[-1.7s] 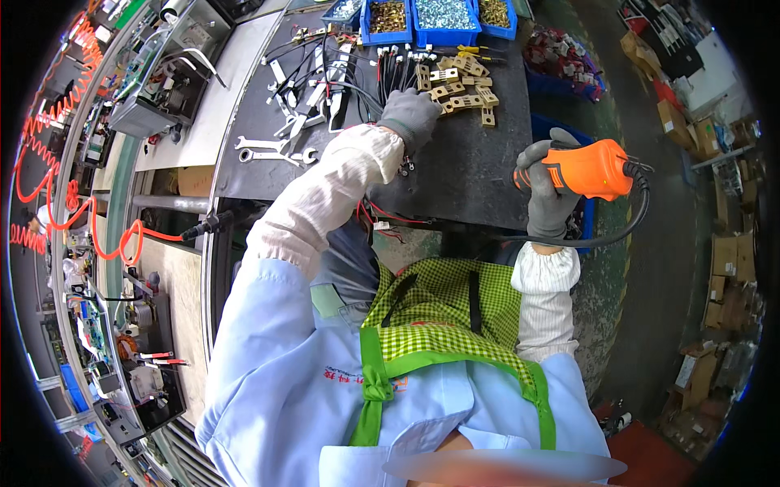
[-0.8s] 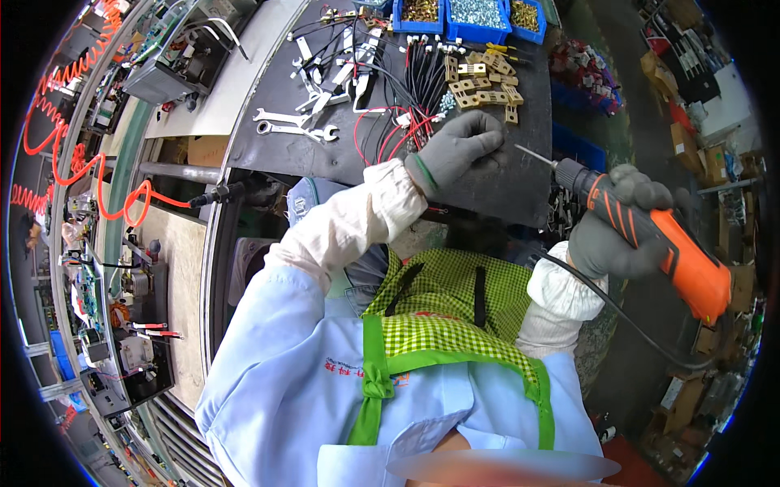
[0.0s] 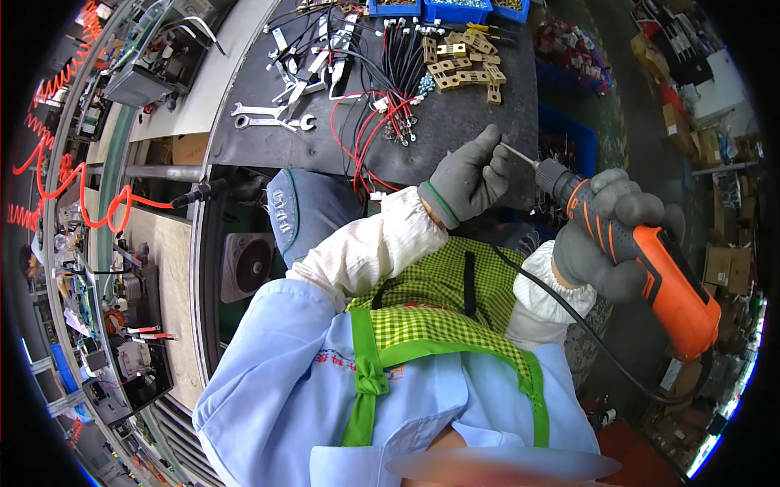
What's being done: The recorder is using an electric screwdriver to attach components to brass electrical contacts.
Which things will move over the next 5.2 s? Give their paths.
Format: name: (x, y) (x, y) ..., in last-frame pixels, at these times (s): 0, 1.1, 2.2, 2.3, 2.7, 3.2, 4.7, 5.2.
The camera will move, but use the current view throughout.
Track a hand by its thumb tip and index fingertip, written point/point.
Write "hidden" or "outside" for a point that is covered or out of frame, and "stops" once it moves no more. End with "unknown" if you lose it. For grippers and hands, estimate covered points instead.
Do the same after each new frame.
orange electric screwdriver: (634, 243) (657, 226) (649, 219) (651, 217) (637, 172) (624, 137) (605, 136) (605, 135)
black and red cable with white plug: hidden hidden hidden hidden (410, 129) (470, 154) (460, 137) (458, 133)
small silver screw: (502, 144) (531, 136) (497, 140) (498, 139) (483, 167) hidden hidden hidden
left hand: (485, 127)/(498, 139) (473, 152)/(472, 129) (351, 5)/outside (355, 11)/(350, 5) (427, 57)/(433, 65) (489, 135)/(491, 135) (524, 72)/(546, 90) (524, 70)/(535, 85)
right hand: (641, 301)/(648, 209) (671, 249)/(679, 191) (660, 233)/(675, 164) (661, 233)/(678, 165) (620, 170)/(610, 109) (578, 145)/(579, 82) (561, 149)/(559, 70) (557, 149)/(559, 74)

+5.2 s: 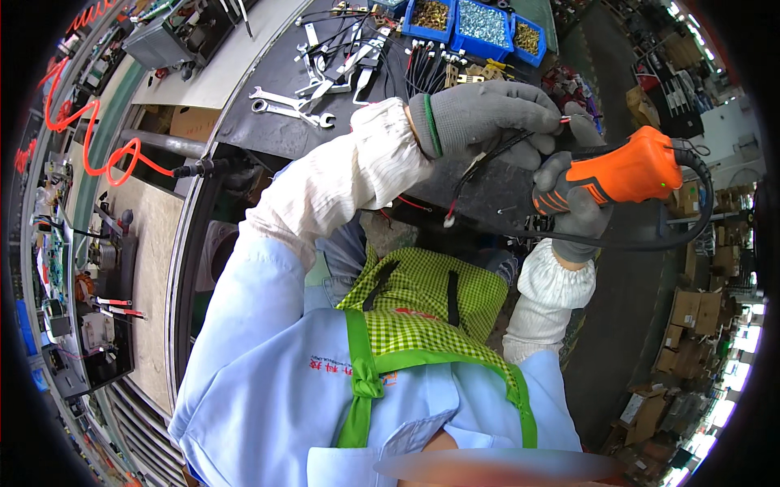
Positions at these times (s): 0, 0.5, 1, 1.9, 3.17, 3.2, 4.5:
orange electric screwdriver: (606, 175) (594, 174) (621, 194) (600, 164) (568, 105) (566, 105) (615, 199)
black and red cable with white plug: (485, 156) (493, 136) (436, 170) hidden (401, 181) (400, 180) (438, 184)
left hand: (552, 114)/(555, 127) (523, 105)/(523, 110) (464, 171)/(464, 169) (476, 157)/(476, 157) (482, 170)/(475, 166) (479, 170)/(474, 165) (460, 136)/(448, 116)
right hand: (568, 182)/(575, 122) (559, 184)/(561, 127) (627, 192)/(635, 148) (583, 151)/(595, 123) (531, 102)/(532, 100) (530, 102)/(530, 100) (607, 187)/(627, 158)

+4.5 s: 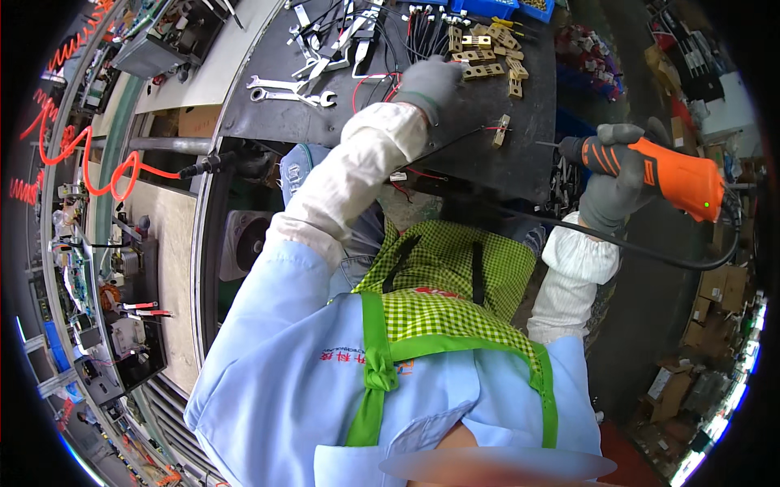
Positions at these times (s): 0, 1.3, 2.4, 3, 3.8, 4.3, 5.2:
orange electric screwdriver: (642, 166) (664, 220) (660, 193) (647, 170) (631, 148) (618, 130) (589, 82)
small silver screw: hidden (510, 124) (533, 131) (517, 134) (505, 137) stops
left hand: (471, 102)/(457, 82) (490, 104)/(510, 120) (492, 131)/(499, 119) (494, 137)/(494, 127) (492, 137)/(494, 128) (491, 138)/(493, 129) (503, 157)/(504, 124)
right hand: (633, 151)/(652, 119) (684, 257)/(670, 174) (669, 193)/(675, 149) (648, 165)/(633, 129) (620, 137)/(629, 108) (593, 113)/(603, 89) (553, 78)/(552, 74)

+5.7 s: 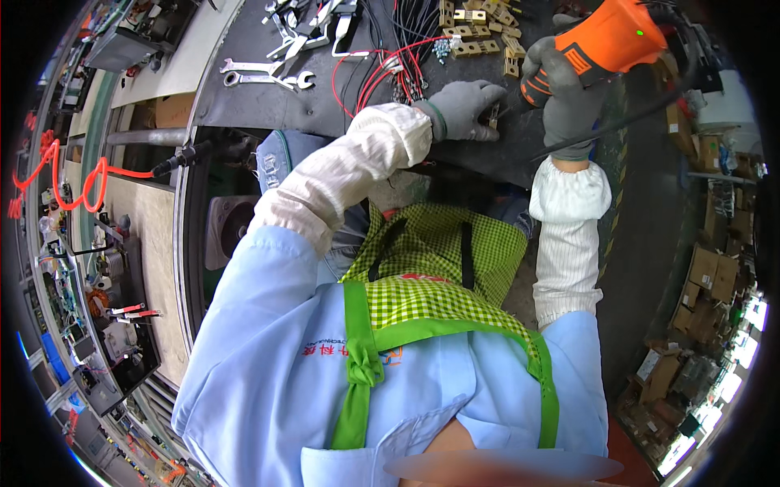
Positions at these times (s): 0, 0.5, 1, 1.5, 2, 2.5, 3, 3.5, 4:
orange electric screwdriver: (585, 52) (655, 170) (616, 153) (606, 156) (605, 153) (605, 150) (649, 203) (647, 218) (649, 201)
brass contact block: (494, 114) outside hidden hidden hidden hidden hidden hidden hidden
brass contact block: (474, 47) (474, 47) (474, 47) (486, 70) (498, 96) (488, 107) stops
left hand: (492, 137)/(500, 93) outside outside (479, 59)/(486, 50) (490, 112)/(483, 100) (430, 68)/(439, 57) (475, 91)/(484, 88) (466, 97)/(485, 112) (474, 93)/(485, 101)
right hand: (543, 51)/(545, 46) (643, 148)/(656, 120) (587, 137)/(606, 112) (564, 138)/(589, 110) (574, 136)/(595, 114) (575, 134)/(592, 108) (649, 195)/(669, 146) (656, 246)/(686, 169) (662, 225)/(668, 151)

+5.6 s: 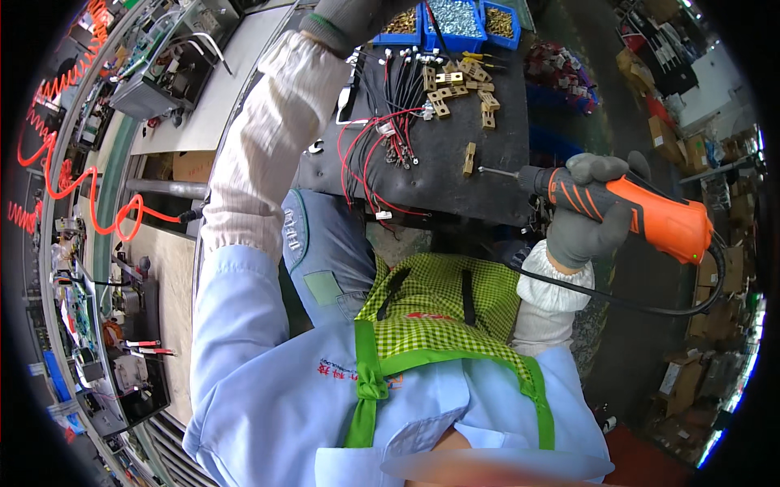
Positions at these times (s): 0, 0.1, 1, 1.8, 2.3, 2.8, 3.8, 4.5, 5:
orange electric screwdriver: (624, 206) (627, 210) (631, 203) (611, 182) (580, 154) (563, 140) (533, 91) (524, 86) (586, 137)
black and red cable with white plug: (430, 18) (428, 24) (371, 169) (404, 191) (404, 187) (401, 190) (389, 220) (388, 225) (400, 190)
small silver screw: (481, 169) (481, 172) (490, 160) (475, 161) (468, 160) (465, 159) hidden hidden hidden
left hand: outside outside (454, 130)/(451, 137) (459, 168)/(460, 168) (457, 159)/(464, 158) (458, 161)/(464, 159) (470, 182)/(472, 144) (471, 180)/(472, 148) (458, 152)/(462, 107)
right hand: (623, 211)/(637, 156) (623, 215)/(638, 154) (643, 209)/(648, 153) (610, 178)/(612, 134) (553, 144)/(566, 112) (530, 135)/(539, 103) (496, 97)/(504, 90) (494, 95)/(498, 74) (550, 129)/(561, 95)

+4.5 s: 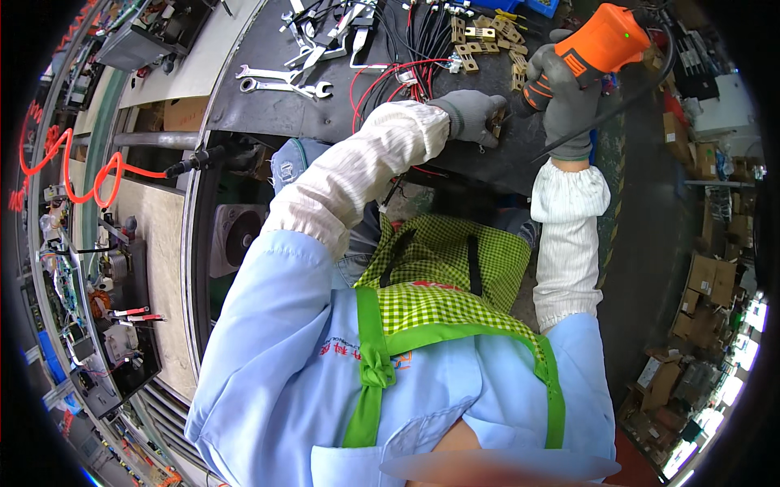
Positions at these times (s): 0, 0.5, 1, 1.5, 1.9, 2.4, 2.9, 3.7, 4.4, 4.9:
orange electric screwdriver: (578, 58) (637, 129) (612, 155) (610, 149) (630, 186) (652, 233) (646, 233) (652, 177) (648, 156) (637, 148)
black and red cable with white plug: (400, 180) (418, 144) (418, 144) (418, 144) (418, 144) hidden hidden (388, 184) (407, 175) (407, 176)
small silver screw: hidden hidden hidden hidden hidden (498, 110) (503, 114) (521, 112) (521, 108) (515, 111)
left hand: (493, 143)/(497, 110) (484, 112)/(493, 66) (439, 77)/(432, 70) (436, 66)/(436, 61) (442, 36)/(440, 34) (480, 94)/(503, 108) (486, 98)/(499, 111) (465, 137)/(490, 120) (490, 111)/(495, 103) (487, 110)/(493, 103)
right hand: (545, 60)/(550, 40) (603, 111)/(616, 79) (582, 136)/(600, 117) (572, 135)/(597, 108) (601, 154)/(626, 127) (664, 255)/(696, 183) (650, 250)/(684, 181) (643, 161)/(658, 128) (635, 135)/(652, 110) (626, 129)/(637, 103)

